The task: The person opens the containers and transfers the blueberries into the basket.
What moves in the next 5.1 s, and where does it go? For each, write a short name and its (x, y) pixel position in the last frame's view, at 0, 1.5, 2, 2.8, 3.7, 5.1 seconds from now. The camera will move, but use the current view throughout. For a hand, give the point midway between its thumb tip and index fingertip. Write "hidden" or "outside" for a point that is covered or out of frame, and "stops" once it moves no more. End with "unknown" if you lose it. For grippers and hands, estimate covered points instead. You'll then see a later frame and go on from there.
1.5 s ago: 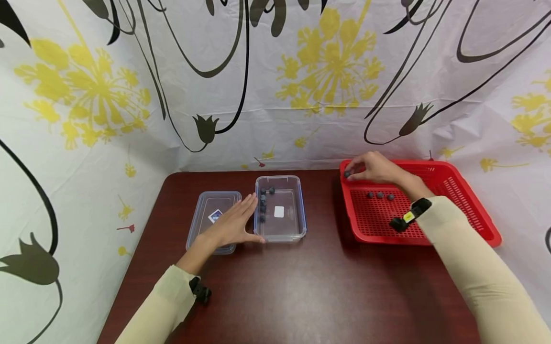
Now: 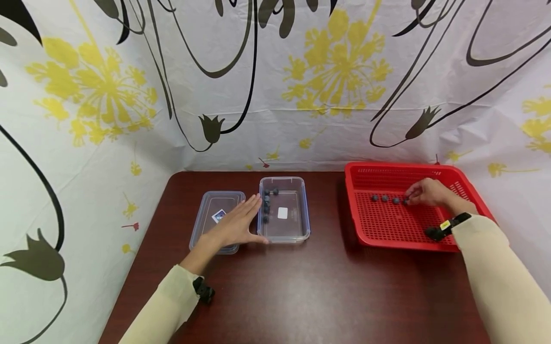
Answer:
blueberry: (265, 220) (265, 220) (265, 220) (269, 218) (303, 203) (388, 200)
right hand: (413, 200) (292, 203) (276, 216) (273, 220) (309, 204) (395, 202)

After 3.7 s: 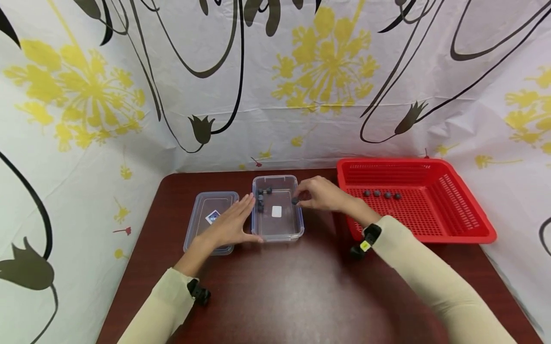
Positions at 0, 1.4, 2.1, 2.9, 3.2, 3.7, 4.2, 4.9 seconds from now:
blueberry: (294, 201) (379, 195) (370, 203) stops
right hand: (301, 202) (386, 197) (384, 191) (321, 184) (295, 193) (272, 202) (269, 208) (267, 212)

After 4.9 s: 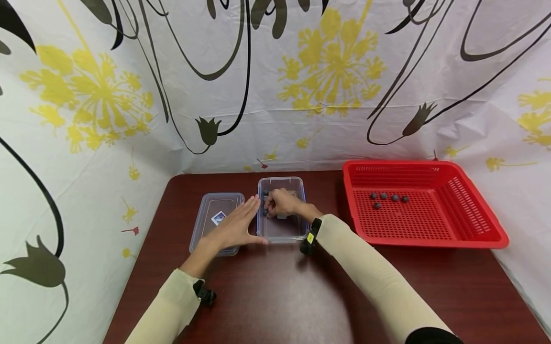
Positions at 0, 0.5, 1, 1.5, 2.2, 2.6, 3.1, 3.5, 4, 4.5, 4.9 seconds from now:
blueberry: (267, 209) (274, 199) (314, 187) (364, 181) (388, 195) (388, 201) stops
right hand: (272, 213) (280, 202) (319, 190) (370, 185) (394, 198) (396, 198) (372, 184) (325, 186) (290, 195) (278, 201) (274, 206)

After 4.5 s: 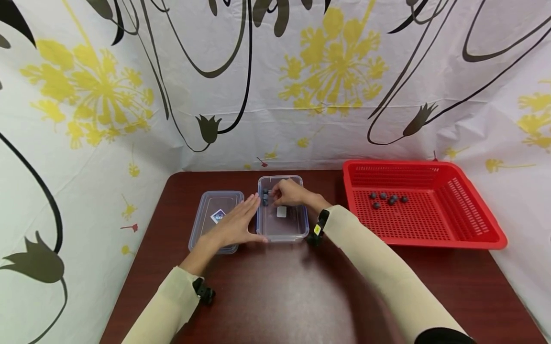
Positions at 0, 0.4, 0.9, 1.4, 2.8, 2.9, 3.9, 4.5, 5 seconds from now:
blueberry: (266, 203) (266, 203) (267, 203) (269, 199) (372, 187) (376, 190) (380, 202) stops
right hand: (278, 200) (274, 205) (271, 204) (276, 201) (379, 189) (384, 192) (350, 183) (293, 189) (277, 194)

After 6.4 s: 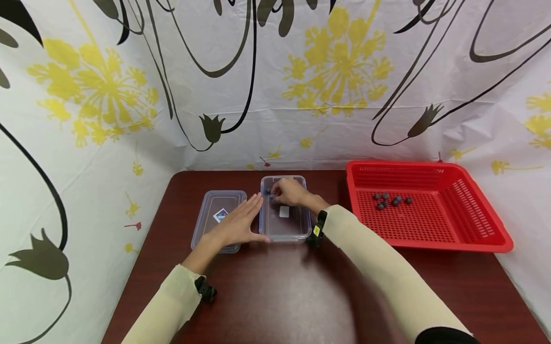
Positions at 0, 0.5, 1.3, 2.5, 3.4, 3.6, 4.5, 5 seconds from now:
blueberry: (272, 198) (294, 192) (362, 179) (390, 196) hidden hidden (389, 196) (389, 196)
right hand: (278, 196) (299, 192) (367, 182) (397, 197) (332, 175) (309, 179) (283, 193) (282, 195)

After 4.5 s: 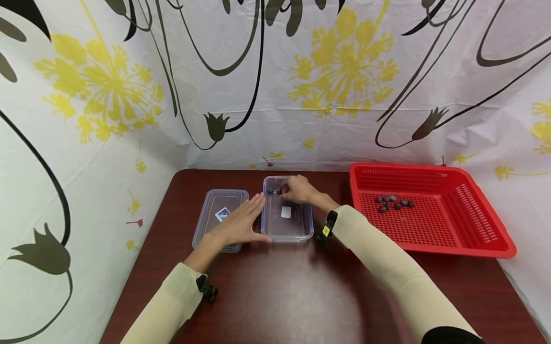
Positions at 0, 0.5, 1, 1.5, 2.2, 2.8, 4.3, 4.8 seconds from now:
blueberry: (279, 191) (279, 191) (276, 191) (276, 192) (280, 188) (327, 187) (392, 200) (392, 203)
right hand: (286, 193) (285, 195) (282, 193) (281, 193) (286, 190) (332, 191) (397, 198) (366, 179)

